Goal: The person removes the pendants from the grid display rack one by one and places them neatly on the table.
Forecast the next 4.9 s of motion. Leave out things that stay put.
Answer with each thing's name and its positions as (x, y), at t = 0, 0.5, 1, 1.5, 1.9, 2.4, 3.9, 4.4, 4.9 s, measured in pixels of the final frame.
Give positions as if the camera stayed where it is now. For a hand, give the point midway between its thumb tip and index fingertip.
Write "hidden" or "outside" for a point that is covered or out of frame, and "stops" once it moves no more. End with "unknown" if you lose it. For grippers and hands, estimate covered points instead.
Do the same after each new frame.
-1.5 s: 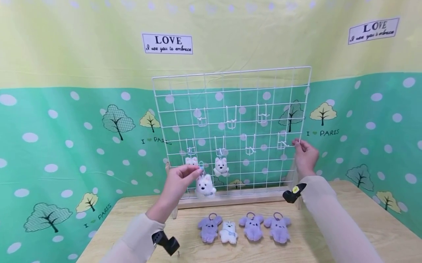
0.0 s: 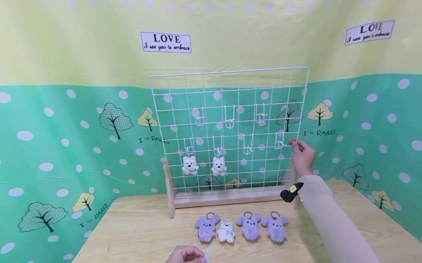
white plush dog pendant: (190, 166) (190, 166) (190, 166) (190, 166) (190, 166) (190, 166) (195, 165) (194, 172) (206, 194)
left hand: outside (208, 249) (206, 244) (194, 200) (185, 166) (183, 153) (187, 153) (188, 158) (199, 181)

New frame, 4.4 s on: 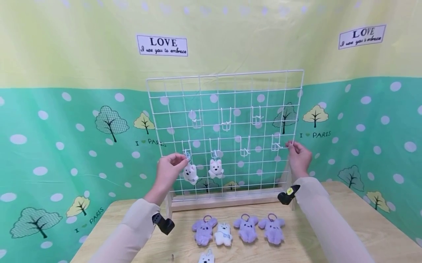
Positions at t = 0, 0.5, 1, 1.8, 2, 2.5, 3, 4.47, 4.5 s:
white plush dog pendant: (191, 174) (202, 196) (218, 250) (231, 259) (230, 257) stops
left hand: (185, 160) (196, 183) (211, 233) (223, 252) (224, 247) (224, 244) (217, 205) (213, 156) (213, 156)

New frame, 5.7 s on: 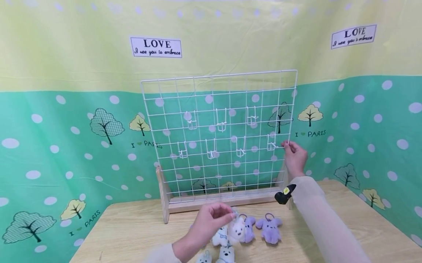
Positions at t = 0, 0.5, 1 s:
white plush dog pendant: (237, 229) (242, 243) (246, 256)
left hand: (233, 217) (245, 261) (242, 246)

